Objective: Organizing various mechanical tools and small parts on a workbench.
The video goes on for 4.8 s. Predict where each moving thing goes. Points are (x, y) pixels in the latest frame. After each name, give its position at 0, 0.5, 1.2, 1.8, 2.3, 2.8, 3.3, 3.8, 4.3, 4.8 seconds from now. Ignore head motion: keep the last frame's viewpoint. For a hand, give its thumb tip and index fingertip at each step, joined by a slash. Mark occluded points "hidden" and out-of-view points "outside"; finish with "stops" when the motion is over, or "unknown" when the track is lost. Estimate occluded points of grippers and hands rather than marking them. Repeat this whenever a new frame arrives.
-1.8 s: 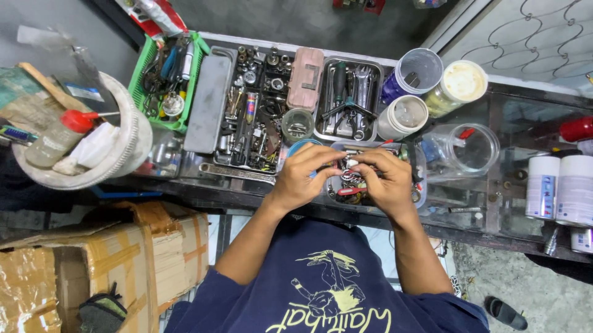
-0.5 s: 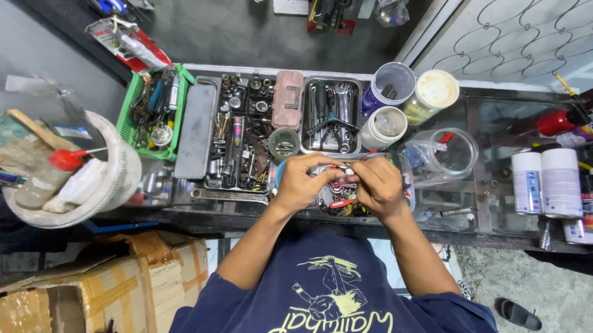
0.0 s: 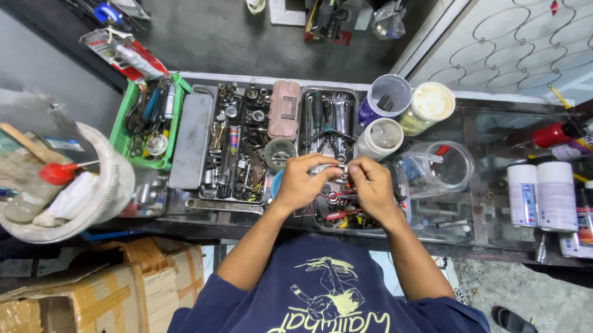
small silver squeeze tube: (335, 167) (326, 163) (350, 162) (333, 160) (331, 157) (340, 155) (329, 150) (248, 164) (94, 216) (83, 195)
left hand: (339, 171)/(339, 163) (330, 163)/(333, 162) (349, 167)/(348, 157) (337, 161)/(338, 160) (339, 165)/(338, 155) (334, 157)/(341, 146) (324, 154)/(322, 144) (233, 177)/(228, 170) (79, 233)/(66, 229) (71, 208)/(60, 206)
right hand: (351, 166)/(350, 169) (345, 171)/(344, 159) (356, 161)/(353, 170) (351, 167)/(350, 152) (355, 166)/(349, 156) (348, 153)/(346, 159) (351, 145)/(349, 154) (271, 159)/(267, 151) (121, 204)/(111, 194) (110, 181)/(103, 172)

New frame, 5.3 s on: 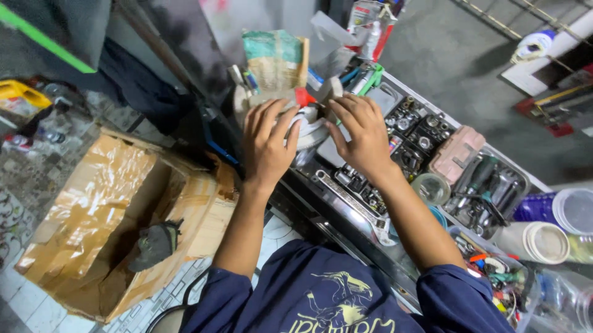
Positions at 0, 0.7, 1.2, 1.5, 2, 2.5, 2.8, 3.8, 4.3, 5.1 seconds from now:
thin dark metal tool: hidden hidden hidden hidden hidden hidden hidden (497, 263) (466, 240) (467, 233)
left hand: (299, 121)/(295, 107) (448, 157)/(459, 137) (564, 238)/outside (558, 256)/(591, 240) (463, 259)/(470, 250) (457, 265)/(459, 260) (462, 272)/(469, 262) (491, 270)/(491, 261) (477, 226)/(474, 217) (468, 233)/(475, 236)
right hand: (327, 125)/(331, 101) (456, 165)/(482, 143) (563, 246)/outside (563, 263)/outside (487, 268)/(492, 264) (480, 277)/(480, 272) (487, 279)/(483, 269) (512, 263)/(515, 259) (472, 264)/(470, 255) (461, 252)/(457, 244)

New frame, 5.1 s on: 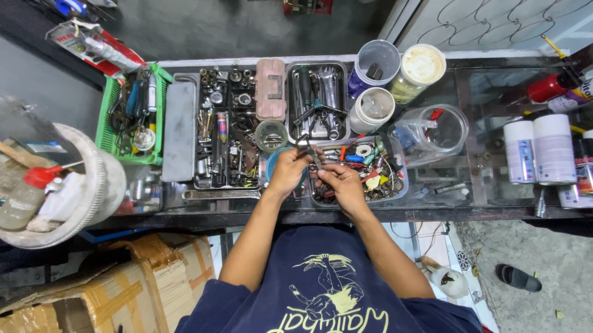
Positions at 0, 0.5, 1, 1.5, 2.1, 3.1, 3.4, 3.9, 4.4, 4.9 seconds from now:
thin dark metal tool: (313, 155) (255, 149) (131, 193) (47, 223) (64, 214) hidden hidden hidden hidden hidden
left hand: (312, 155)/(319, 152) (237, 156)/(234, 142) (134, 211)/(122, 209) (58, 232)/(45, 225) (68, 222)/(51, 218) (65, 226)/(49, 219) (82, 214)/(60, 206) (173, 172)/(158, 157) (293, 161)/(288, 142) (332, 177)/(334, 165)
right hand: (321, 172)/(316, 168) (281, 150)/(278, 149) (140, 169)/(138, 161) (51, 211)/(40, 208) (72, 212)/(66, 204) (83, 207)/(57, 199) (105, 203)/(78, 194) (193, 174)/(182, 150) (305, 161)/(304, 140) (354, 172)/(352, 161)

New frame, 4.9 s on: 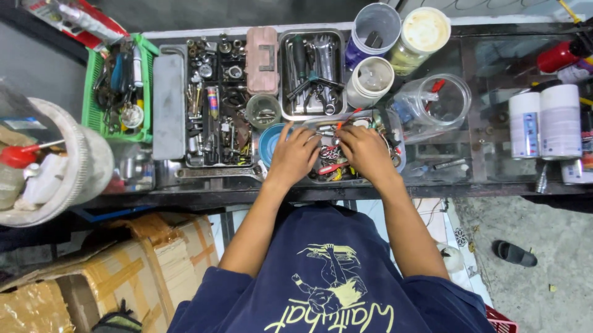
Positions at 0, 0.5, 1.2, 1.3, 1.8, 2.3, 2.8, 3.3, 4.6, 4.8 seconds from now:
round metal ball bearing: hidden hidden (321, 145) (324, 142) (326, 144) (330, 146) (304, 147) (201, 168) (75, 144) (70, 145)
white ribbed bucket of supplies: (41, 165) (41, 165) (41, 165) (41, 165) (41, 165) (41, 165) (41, 165) (41, 165) (37, 178) (26, 180)
left hand: (317, 150)/(319, 137) (310, 157)/(312, 145) (318, 160)/(313, 138) (324, 160)/(316, 135) (327, 156)/(321, 134) (337, 158)/(326, 134) (308, 160)/(294, 136) (204, 180)/(170, 164) (17, 215)/outside (6, 216)/outside
right hand: (340, 144)/(338, 133) (319, 160)/(320, 146) (322, 150)/(329, 128) (327, 148)/(332, 127) (333, 150)/(332, 132) (338, 141)/(327, 143) (309, 143)/(301, 143) (212, 157)/(208, 160) (72, 126)/(68, 140) (67, 129)/(61, 142)

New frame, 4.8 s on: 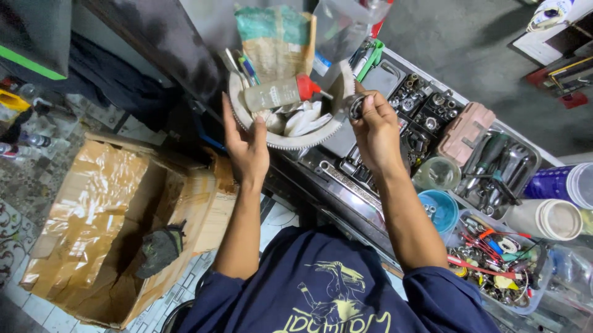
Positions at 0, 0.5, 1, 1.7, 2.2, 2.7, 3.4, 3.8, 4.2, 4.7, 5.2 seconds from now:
round metal ball bearing: (357, 106) (415, 113) (429, 132) (422, 134) (377, 133) (319, 128) (300, 125) (299, 122) (298, 118) (298, 118) hidden
white ribbed bucket of supplies: (291, 102) (349, 97) (381, 116) (381, 123) (389, 124) (389, 124) (389, 124) (389, 124) (382, 121) (384, 121) (420, 133)
left hand: (261, 118)/(227, 94) (313, 109)/(285, 79) (352, 120)/(334, 91) (352, 128)/(335, 100) (359, 151)/(357, 123) (320, 139)/(312, 115) (305, 131)/(294, 111) (331, 130)/(326, 108) (366, 122)/(347, 89) (371, 111)/(343, 80) (405, 114)/(382, 73)
right hand: (368, 95)/(356, 100) (436, 103)/(422, 104) (451, 125)/(439, 121) (440, 129)/(433, 127) (389, 132)/(390, 132) (323, 129)/(324, 121) (326, 119)/(327, 113) (377, 126)/(383, 117) (419, 124)/(440, 109) (422, 125)/(444, 105) (470, 140)/(496, 118)

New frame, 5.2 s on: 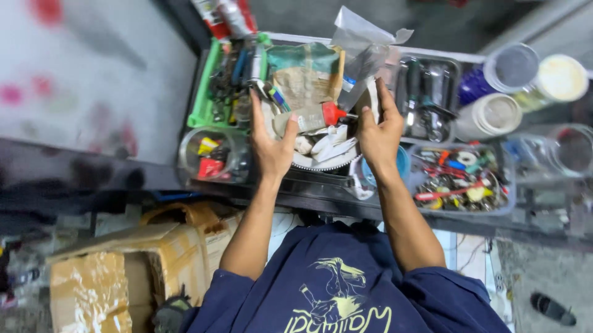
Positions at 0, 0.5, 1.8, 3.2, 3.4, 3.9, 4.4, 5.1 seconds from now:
white ribbed bucket of supplies: (319, 126) (467, 158) outside (558, 231) (554, 229) (573, 225) stops
left hand: (294, 118)/(254, 92) (460, 157)/(426, 108) outside outside outside (564, 238)/(562, 212) (468, 212)/(469, 194) (445, 197)/(446, 189)
right hand: (366, 108)/(378, 78) (547, 156)/(576, 129) outside outside outside outside (502, 216)/(510, 197) (489, 203)/(493, 195)

